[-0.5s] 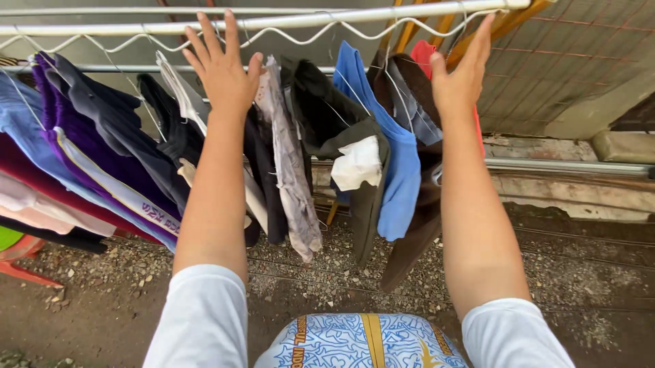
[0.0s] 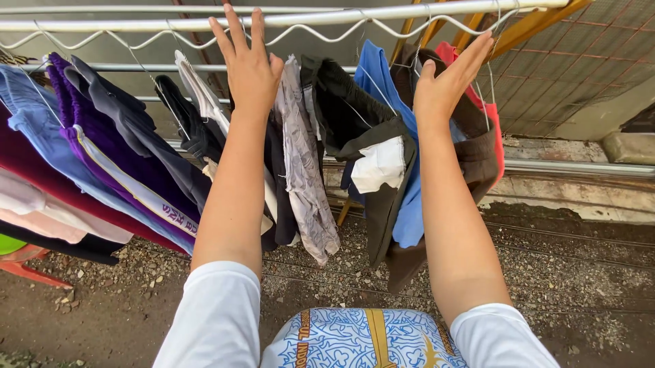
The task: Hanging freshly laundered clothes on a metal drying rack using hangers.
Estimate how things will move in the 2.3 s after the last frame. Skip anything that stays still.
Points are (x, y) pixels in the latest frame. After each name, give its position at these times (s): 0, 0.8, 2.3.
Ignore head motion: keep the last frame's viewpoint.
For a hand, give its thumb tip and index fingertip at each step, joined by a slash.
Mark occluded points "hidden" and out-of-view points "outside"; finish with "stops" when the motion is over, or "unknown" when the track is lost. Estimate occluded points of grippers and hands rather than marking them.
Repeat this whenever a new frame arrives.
grey patterned garment on hanger: (304, 164) (257, 166) (278, 179)
red garment on hanger: (479, 102) (434, 102) (441, 80)
left hand: (273, 59)/(256, 12) (229, 50)/(209, 12) (253, 61)/(241, 20)
right hand: (431, 63)/(489, 34) (393, 64)/(430, 28) (453, 97)/(454, 95)

